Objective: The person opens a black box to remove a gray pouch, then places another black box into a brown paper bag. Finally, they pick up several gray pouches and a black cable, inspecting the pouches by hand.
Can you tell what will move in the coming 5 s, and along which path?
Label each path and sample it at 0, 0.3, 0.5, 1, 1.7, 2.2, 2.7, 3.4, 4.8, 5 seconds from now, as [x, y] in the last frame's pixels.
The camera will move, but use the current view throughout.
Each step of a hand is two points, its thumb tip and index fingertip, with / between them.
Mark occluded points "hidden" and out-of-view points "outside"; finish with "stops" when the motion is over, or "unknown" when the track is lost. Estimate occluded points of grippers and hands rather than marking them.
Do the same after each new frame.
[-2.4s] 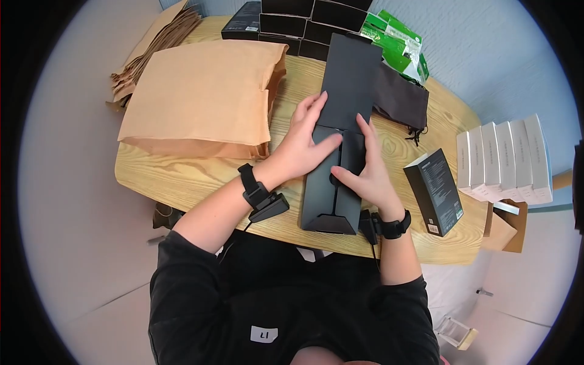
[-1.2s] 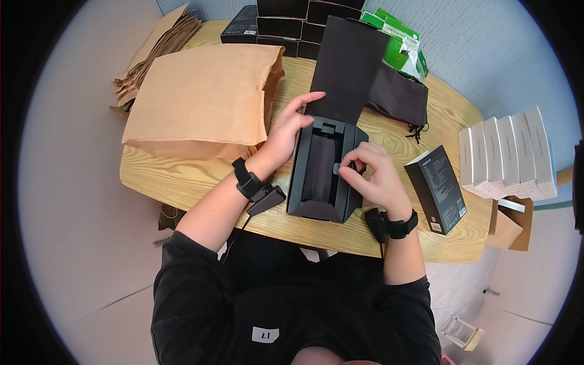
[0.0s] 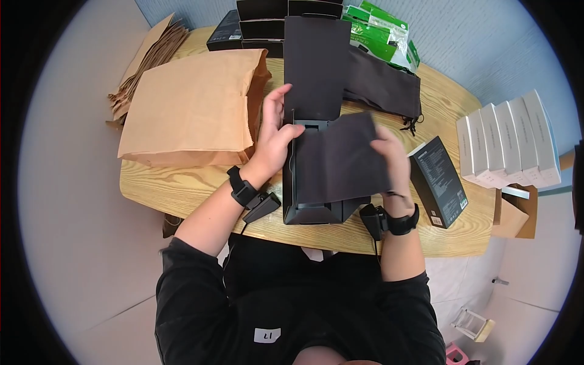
black box with robot drawing: [313, 164] [318, 165] [325, 178] [332, 193] [337, 218] stops
gray drawstring pouch: [341, 160] [404, 143] [455, 147] [438, 122] [419, 113] [370, 117] [344, 108] [357, 116] [358, 73] [360, 75]
left hand: [299, 125]/[297, 86] [294, 116]/[307, 94] [275, 105]/[311, 108] [329, 172]/[341, 137] [314, 143]/[335, 116] [320, 119]/[328, 115] [310, 109]/[313, 105] [314, 112]/[320, 110] [315, 119]/[321, 113] [317, 120]/[323, 113]
right hand: [376, 139]/[368, 139] [447, 145]/[445, 132] [472, 152]/[468, 131] [472, 138]/[463, 114] [452, 126]/[439, 107] [407, 115]/[388, 97] [391, 115]/[384, 107] [397, 116]/[382, 103] [362, 97]/[364, 56] [353, 92]/[356, 63]

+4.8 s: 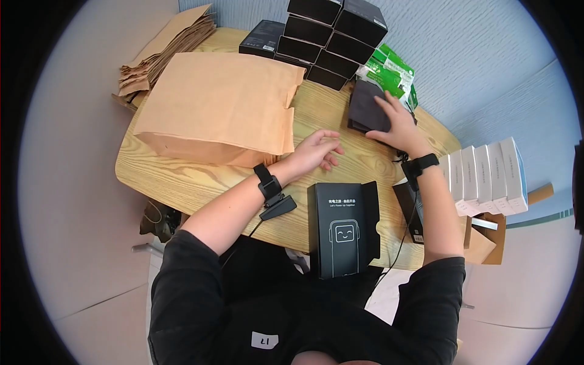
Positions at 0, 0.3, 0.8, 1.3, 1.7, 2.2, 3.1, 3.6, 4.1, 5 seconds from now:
gray drawstring pouch: [374, 109] [375, 111] [376, 111] [414, 103] [431, 105] [383, 113] stops
left hand: [335, 142]/[337, 137] [336, 142]/[338, 138] [338, 144]/[340, 140] [339, 145]/[341, 141] [338, 145]/[341, 142] [339, 145]/[342, 143] stops
right hand: [373, 130]/[381, 96] [367, 125]/[373, 100] [373, 116]/[375, 98] [429, 103]/[422, 100] [442, 112]/[443, 99] [391, 112]/[389, 111] [410, 126]/[414, 135] [394, 136]/[405, 106] [395, 133]/[396, 128] [391, 89]/[397, 94]

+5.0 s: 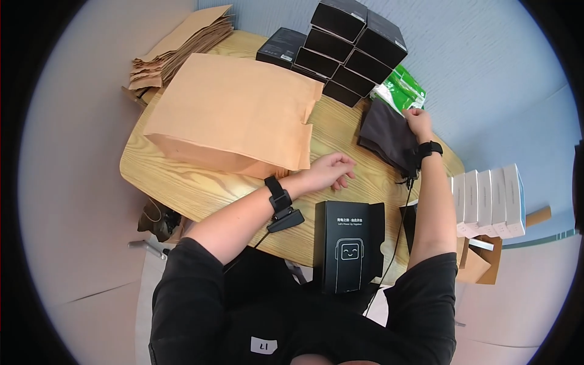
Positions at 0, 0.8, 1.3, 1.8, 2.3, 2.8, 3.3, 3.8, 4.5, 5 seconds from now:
black box with robot drawing: [347, 246] [347, 246] [347, 246] [347, 246] [347, 246] [344, 247] [338, 219] [351, 219] [359, 219] [355, 217]
left hand: [351, 164]/[352, 165] [350, 165]/[354, 165] [351, 166]/[354, 166] [350, 166]/[354, 167] [350, 166]/[353, 166] [360, 198]/[365, 182] [341, 240]/[355, 204] [349, 271]/[379, 241] [405, 190]/[403, 170] [401, 160]/[395, 143]
right hand: [402, 109]/[407, 114] [386, 156]/[399, 126] [385, 147]/[394, 122] [389, 138]/[404, 120] [396, 165]/[403, 151] [375, 271]/[389, 249] [378, 227]/[369, 221] [384, 238]/[377, 227] [376, 248]/[393, 221] [369, 251]/[384, 226]

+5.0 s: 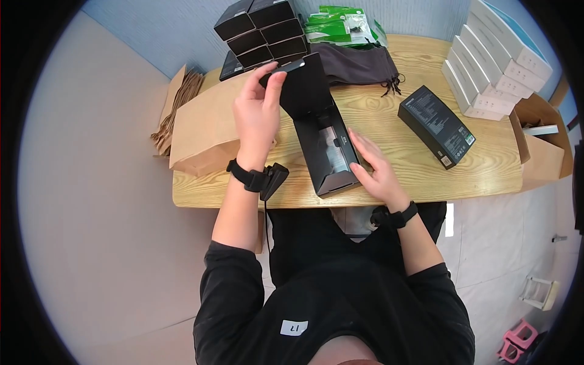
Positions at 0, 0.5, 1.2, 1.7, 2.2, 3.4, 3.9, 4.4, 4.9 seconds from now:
black box with robot drawing: [326, 141] [329, 142] [326, 141] [333, 144] [347, 143] [429, 184] [467, 188] [445, 179] [443, 181]
black printed box sleeve: [436, 127] [436, 127] [436, 127] [436, 127] [427, 122] [405, 117] [405, 123] [381, 137] [376, 147]
left hand: [282, 74]/[277, 68] [293, 138]/[306, 122] [328, 186]/[333, 167] [334, 203]/[344, 171] [316, 131]/[302, 116] [334, 94]/[339, 99] [375, 99]/[374, 103] [344, 126]/[344, 128] [337, 134]/[336, 134]
right hand: [353, 166]/[351, 134] [343, 180]/[348, 141] [345, 176]/[342, 151] [355, 179]/[360, 147] [439, 162]/[461, 129] [450, 222]/[464, 196] [492, 209]/[484, 199] [474, 193]/[470, 182] [477, 176]/[469, 169]

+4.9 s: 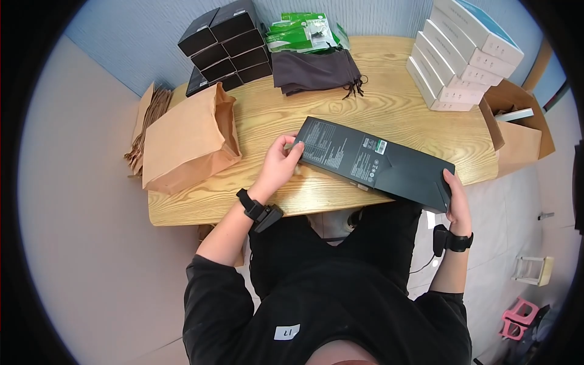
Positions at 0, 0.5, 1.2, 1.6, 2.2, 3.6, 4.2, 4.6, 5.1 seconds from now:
black printed box sleeve: [340, 151] [350, 163] [312, 110] [309, 112] [324, 117] [139, 116] [172, 145] [174, 129] [176, 124]
brown paper bag: [191, 139] [191, 139] [184, 141] [186, 140] [203, 150] [246, 145] stops
left hand: [300, 142]/[299, 142] [315, 158]/[309, 129] [213, 143]/[194, 131] [143, 166]/[139, 159] [215, 166]/[215, 152] [120, 142]/[136, 136] [155, 132]/[161, 136] [194, 143]/[172, 125] [192, 141]/[169, 131]
right hand: [447, 168]/[439, 163] [396, 156]/[399, 139] [353, 103]/[344, 99] [345, 98]/[332, 102] [356, 104]/[353, 104] [340, 66]/[320, 73] [351, 74]/[335, 82] [345, 79]/[332, 85] [339, 82]/[329, 88]

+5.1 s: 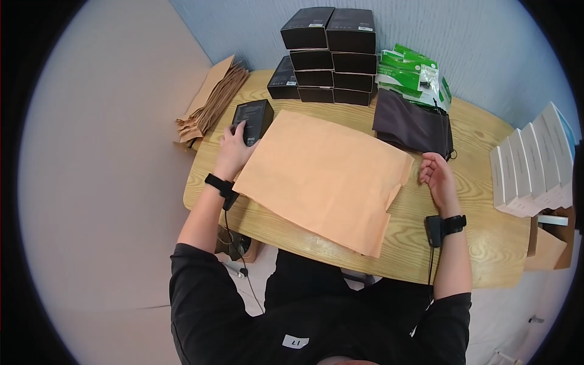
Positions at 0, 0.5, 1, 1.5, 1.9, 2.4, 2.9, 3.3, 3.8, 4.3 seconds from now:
black printed box sleeve: [252, 121] [247, 77] [280, 65] stops
brown paper bag: [324, 180] [324, 180] [324, 180] [325, 183] [341, 173] [347, 159] [353, 182] [359, 187] [270, 157] [289, 155]
left hand: [263, 145]/[239, 121] [250, 97]/[231, 79] [284, 67]/[266, 62] [271, 133]/[265, 155] [287, 137]/[295, 145] [299, 118]/[310, 122] [289, 164]/[306, 161] [288, 177]/[300, 176] [194, 180]/[205, 160] [253, 209]/[247, 204]
right hand: [438, 155]/[425, 156] [431, 156]/[421, 157] [430, 158]/[421, 158] [403, 203]/[392, 206] [396, 198]/[389, 190] [399, 189]/[393, 177] [405, 196]/[391, 193] [403, 187]/[389, 186] [444, 171]/[433, 174] [439, 176]/[430, 179]

